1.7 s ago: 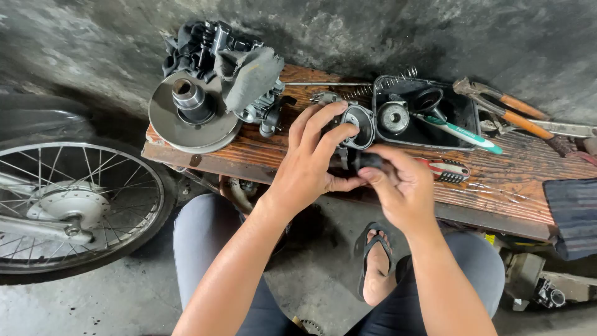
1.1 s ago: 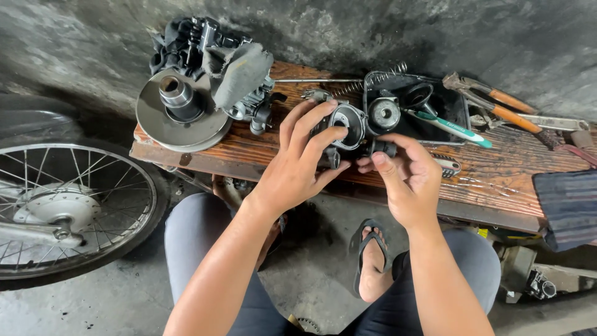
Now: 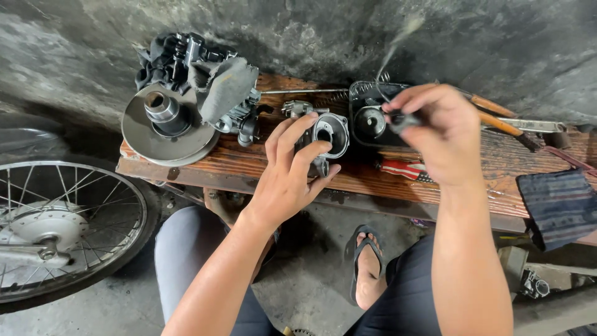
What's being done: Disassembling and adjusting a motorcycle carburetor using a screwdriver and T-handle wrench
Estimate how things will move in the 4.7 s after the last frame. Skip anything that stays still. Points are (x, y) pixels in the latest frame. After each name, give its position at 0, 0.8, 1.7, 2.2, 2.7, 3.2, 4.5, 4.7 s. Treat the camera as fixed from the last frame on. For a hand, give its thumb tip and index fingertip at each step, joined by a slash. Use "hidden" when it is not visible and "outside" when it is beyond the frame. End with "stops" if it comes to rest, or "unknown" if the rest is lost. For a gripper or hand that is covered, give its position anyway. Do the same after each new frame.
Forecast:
flag-patterned screwdriver: (396, 169) (396, 169) (396, 169) (402, 192) (393, 198) (398, 196) (399, 190) (400, 186)
black carburetor fitting with hose: (401, 119) (378, 120) (372, 100) stops
left hand: (338, 161)/(326, 147) (342, 156)/(335, 134) (333, 165)/(325, 125) (331, 163)/(326, 121) (337, 163)/(341, 120) (332, 159)/(343, 121) (336, 152)/(344, 116) (336, 153)/(342, 114)
right hand: (394, 123)/(407, 112) (364, 132)/(366, 132) (406, 185)/(414, 164) (404, 186)/(405, 171) (400, 197)/(402, 184) (400, 199)/(402, 185) (394, 196)/(390, 185) (390, 194)/(400, 175)

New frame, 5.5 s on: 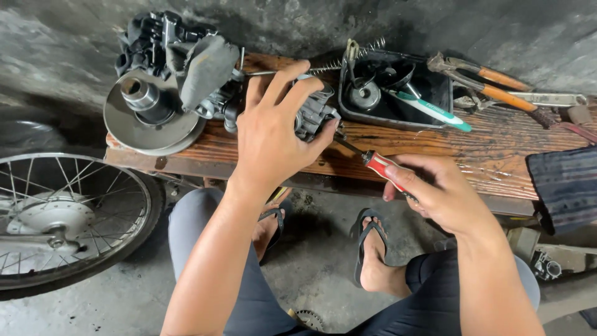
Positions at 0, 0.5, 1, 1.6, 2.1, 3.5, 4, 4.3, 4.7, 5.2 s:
flag-patterned screwdriver: (379, 164) (382, 159) (384, 156) (392, 153) stops
left hand: (333, 114)/(321, 89) (327, 107)/(323, 90) (328, 108)/(323, 82) (329, 134)/(316, 88) stops
right hand: (388, 168)/(380, 183) (383, 176)/(388, 154) (380, 169)/(391, 141) (419, 147)/(431, 121) (402, 164)/(433, 123) (408, 163)/(438, 127) (436, 155)/(436, 134) (423, 163)/(437, 136) (422, 157)/(438, 129) (430, 150)/(435, 130)

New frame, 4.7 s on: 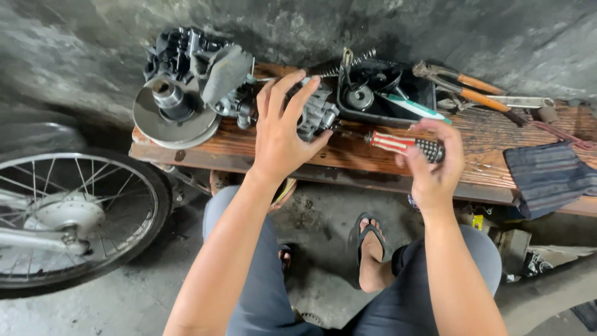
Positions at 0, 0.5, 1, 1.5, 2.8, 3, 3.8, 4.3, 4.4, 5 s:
right hand: (410, 145)/(422, 122) (417, 140)/(420, 123) (416, 141)/(425, 122) (400, 152)/(427, 123) (403, 152)/(434, 118) (413, 153)/(428, 120) (406, 153)/(438, 119) (411, 151)/(429, 119) (420, 145)/(430, 120) (401, 154)/(436, 116)

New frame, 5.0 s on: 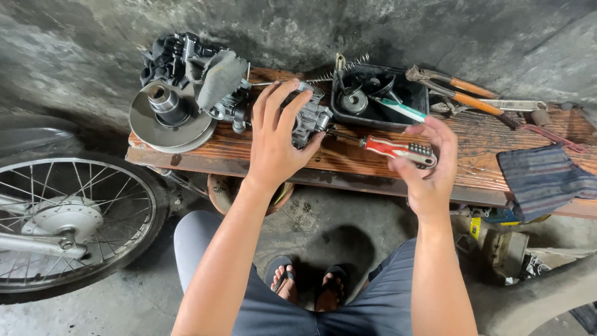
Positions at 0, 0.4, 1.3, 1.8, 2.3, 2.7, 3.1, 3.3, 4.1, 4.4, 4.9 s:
flag-patterned screwdriver: (382, 147) (382, 148) (388, 148) (389, 144) (391, 142) (397, 140) (390, 144) (382, 144) (380, 136) stops
left hand: (320, 130)/(311, 92) (319, 129)/(311, 92) (322, 130)/(315, 94) (325, 127)/(333, 128) (340, 138)/(346, 137) (351, 126)/(350, 129) (336, 125)/(322, 96) (323, 131)/(318, 94) (331, 121)/(321, 90) stops
right hand: (395, 158)/(430, 120) (404, 153)/(429, 119) (402, 157)/(426, 132) (404, 154)/(425, 132) (406, 152)/(427, 131) (415, 149)/(437, 133) (407, 157)/(419, 142) (402, 157)/(409, 143) (401, 149)/(408, 133) (399, 150)/(406, 134) (400, 147)/(402, 131)

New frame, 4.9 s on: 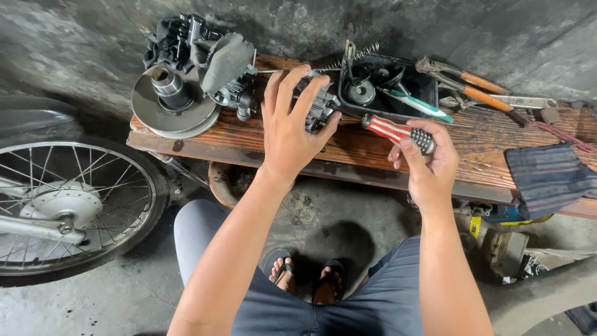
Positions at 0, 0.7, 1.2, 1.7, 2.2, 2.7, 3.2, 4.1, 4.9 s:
right hand: (406, 139)/(409, 123) (411, 127)/(402, 126) (429, 135)/(425, 105) (422, 135)/(431, 113) (396, 147)/(436, 111) (400, 143)/(425, 112) (416, 140)/(432, 111) (399, 143)/(430, 111) (427, 137)/(431, 111)

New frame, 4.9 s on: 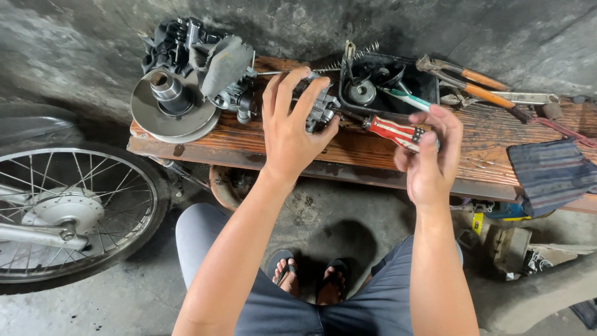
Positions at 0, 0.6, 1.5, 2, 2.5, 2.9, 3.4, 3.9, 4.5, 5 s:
right hand: (430, 136)/(433, 110) (402, 144)/(426, 112) (424, 138)/(430, 111) (416, 141)/(431, 112) (420, 141)/(429, 111) (440, 138)/(433, 112) (418, 140)/(433, 113) (404, 146)/(428, 117) (438, 131)/(439, 107) (407, 146)/(434, 110)

